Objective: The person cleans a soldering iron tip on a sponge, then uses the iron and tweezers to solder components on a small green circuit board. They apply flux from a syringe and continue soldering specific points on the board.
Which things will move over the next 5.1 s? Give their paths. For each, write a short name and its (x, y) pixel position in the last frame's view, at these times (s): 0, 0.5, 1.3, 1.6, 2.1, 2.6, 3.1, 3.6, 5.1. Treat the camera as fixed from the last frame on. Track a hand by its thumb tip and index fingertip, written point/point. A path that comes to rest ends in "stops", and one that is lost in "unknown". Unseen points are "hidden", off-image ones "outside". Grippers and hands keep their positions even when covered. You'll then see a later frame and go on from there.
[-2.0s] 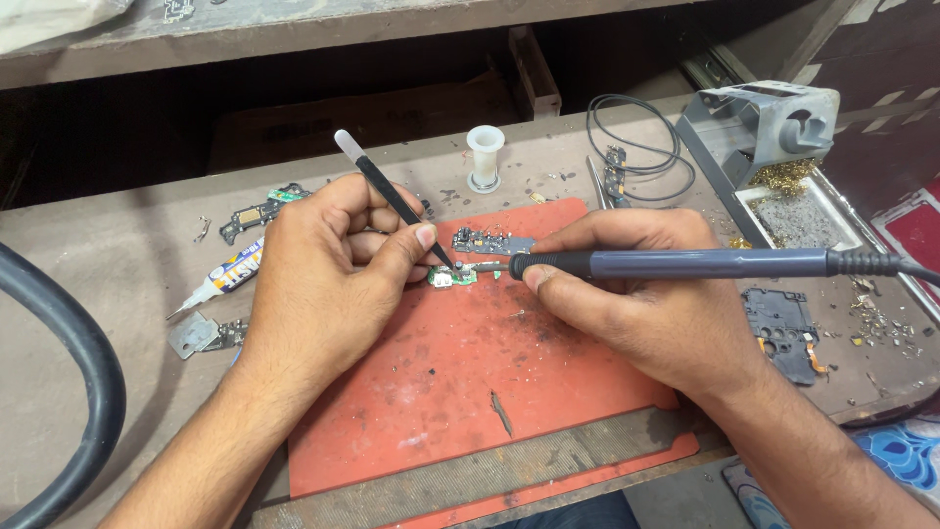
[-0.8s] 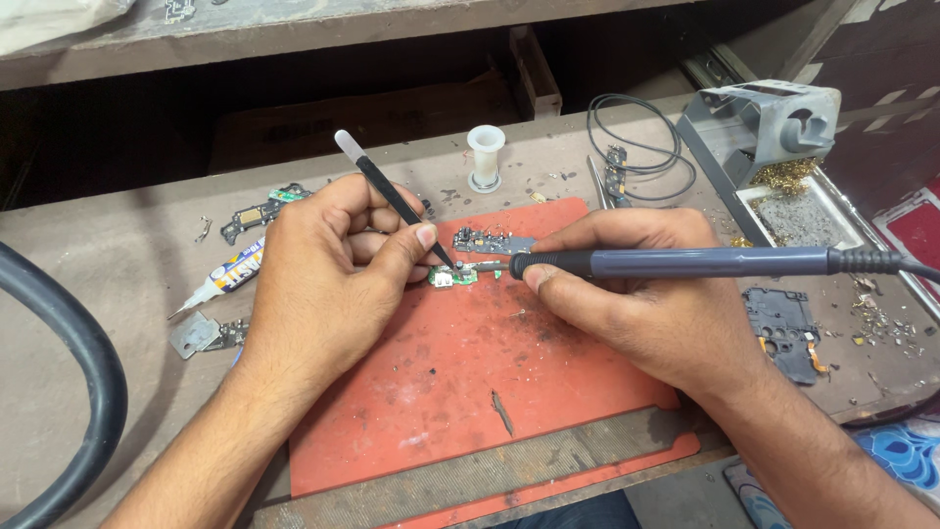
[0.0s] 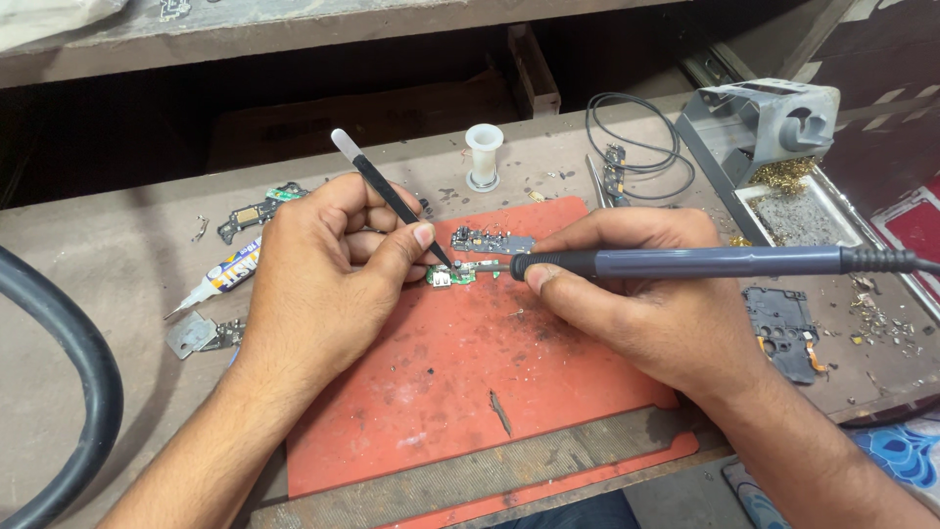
blue-grey soldering iron: (683, 263) (678, 266) (689, 255) (691, 255) (697, 260) stops
black tweezers with silver end: (391, 197) (393, 198) (395, 195) (385, 179) (430, 214) (447, 238) stops
flux syringe with blue label: (238, 264) (238, 264) (238, 264) (238, 264) (238, 264) (238, 264) (304, 208) (327, 107) (332, 131)
left hand: (426, 229)/(418, 227) (425, 230)/(418, 226) (427, 229)/(420, 224) (416, 209)/(412, 196) (412, 238)/(418, 206) (299, 191)/(306, 162) (297, 219)/(296, 181) (344, 139)/(272, 35) (370, 179)/(201, 10)
right hand: (539, 275)/(537, 264) (536, 282)/(535, 270) (547, 268)/(542, 259) (548, 266)/(546, 257) (558, 255)/(551, 244) (559, 252)/(553, 237) (560, 250)/(553, 235) (565, 246)/(556, 225) (563, 248)/(556, 228)

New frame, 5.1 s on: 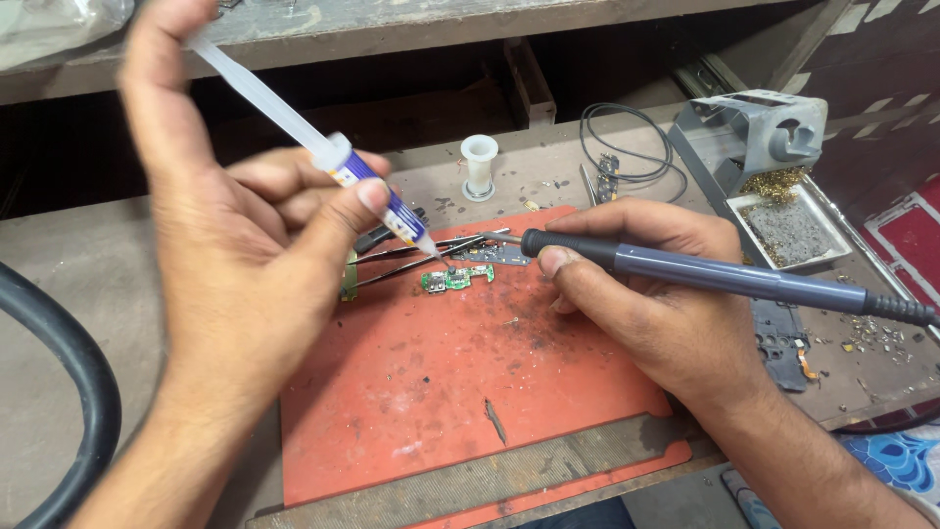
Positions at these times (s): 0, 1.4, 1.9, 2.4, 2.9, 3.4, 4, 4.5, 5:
flux syringe with blue label: (319, 144) (338, 169) (338, 174) (336, 173) (348, 152) (355, 158) (358, 159) (378, 160) (383, 164)
left hand: (359, 190)/(186, 21) (374, 202)/(228, 40) (371, 210)/(229, 39) (368, 211)/(228, 44) (380, 198)/(238, 34) (389, 200)/(265, 41) (390, 197)/(256, 35) (409, 199)/(283, 38) (414, 206)/(292, 40)

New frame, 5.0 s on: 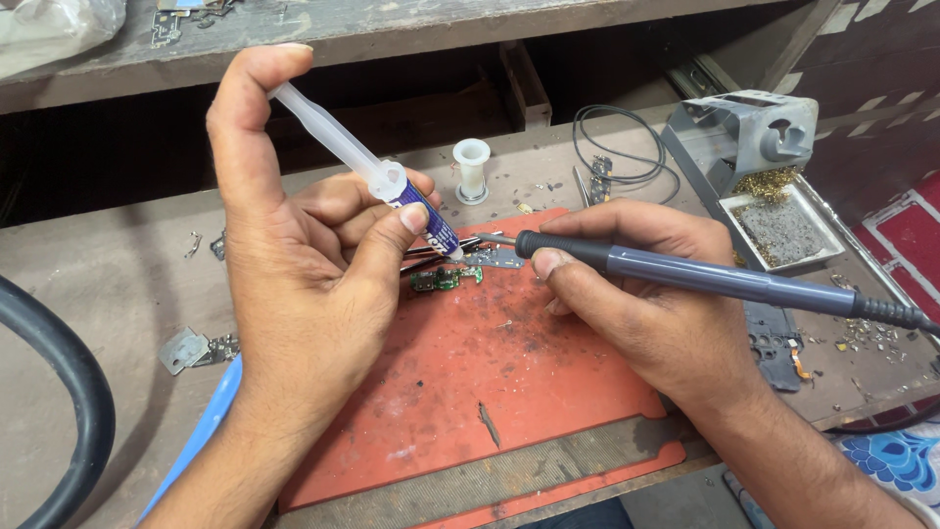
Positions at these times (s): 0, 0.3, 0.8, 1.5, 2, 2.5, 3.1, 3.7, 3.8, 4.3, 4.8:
flux syringe with blue label: (373, 170) (368, 170) (332, 165) (315, 175) (308, 176) (309, 173) (317, 177) (341, 178) (349, 178) (342, 171) (330, 120)
left hand: (407, 210)/(283, 47) (402, 209)/(274, 44) (366, 205)/(214, 40) (351, 214)/(208, 56) (341, 216)/(198, 61) (337, 211)/(192, 49) (352, 217)/(211, 55) (373, 219)/(231, 52) (379, 219)/(250, 57) (379, 212)/(237, 39) (318, 177)/(307, 94)

